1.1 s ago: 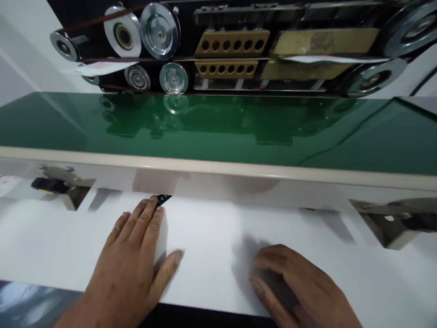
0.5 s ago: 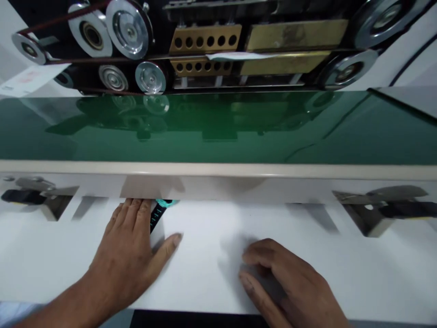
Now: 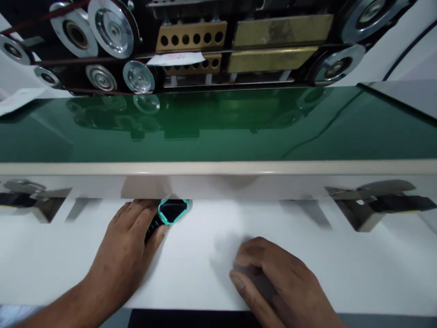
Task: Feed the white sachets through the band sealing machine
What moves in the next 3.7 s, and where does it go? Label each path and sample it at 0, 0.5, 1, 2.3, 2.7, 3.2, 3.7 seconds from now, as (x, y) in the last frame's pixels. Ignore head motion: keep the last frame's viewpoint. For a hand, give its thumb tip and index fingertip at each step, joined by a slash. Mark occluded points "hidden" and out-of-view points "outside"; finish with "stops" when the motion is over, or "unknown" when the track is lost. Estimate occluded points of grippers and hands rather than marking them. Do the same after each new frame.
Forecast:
teal smartwatch with black strap: (173, 210) (181, 213) (182, 217) (184, 220) (182, 220) (182, 219) (188, 213)
left hand: (161, 221)/(162, 206) (185, 221)/(174, 201) (178, 226)/(177, 204) (182, 228)/(181, 207) (184, 226)/(179, 208) (183, 225)/(180, 208) (188, 228)/(183, 207)
right hand: (241, 270)/(239, 268) (241, 273)/(240, 272) (242, 269)/(236, 263) (240, 267)/(234, 259) (239, 265)/(232, 256) (240, 266)/(233, 257) (243, 273)/(240, 262)

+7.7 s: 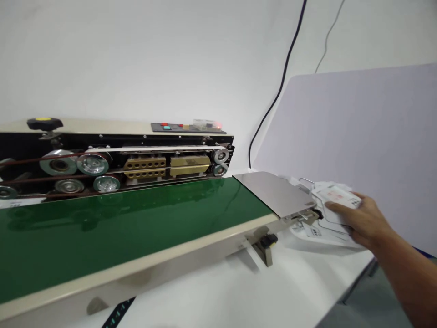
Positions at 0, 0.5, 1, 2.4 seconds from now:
stack of white sachets: (336, 202) (344, 203) (230, 318) (172, 324)
right hand: (323, 199)/(337, 190) (341, 191)/(357, 186) outside outside/(191, 274)

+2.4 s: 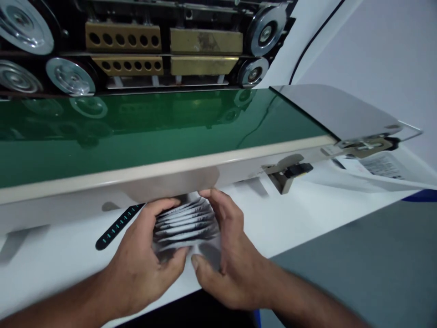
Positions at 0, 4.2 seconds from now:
stack of white sachets: (186, 228) (175, 248)
left hand: (179, 239)/(176, 201) (178, 249)/(172, 211)
right hand: (197, 260)/(207, 193) (307, 48)/(328, 26)

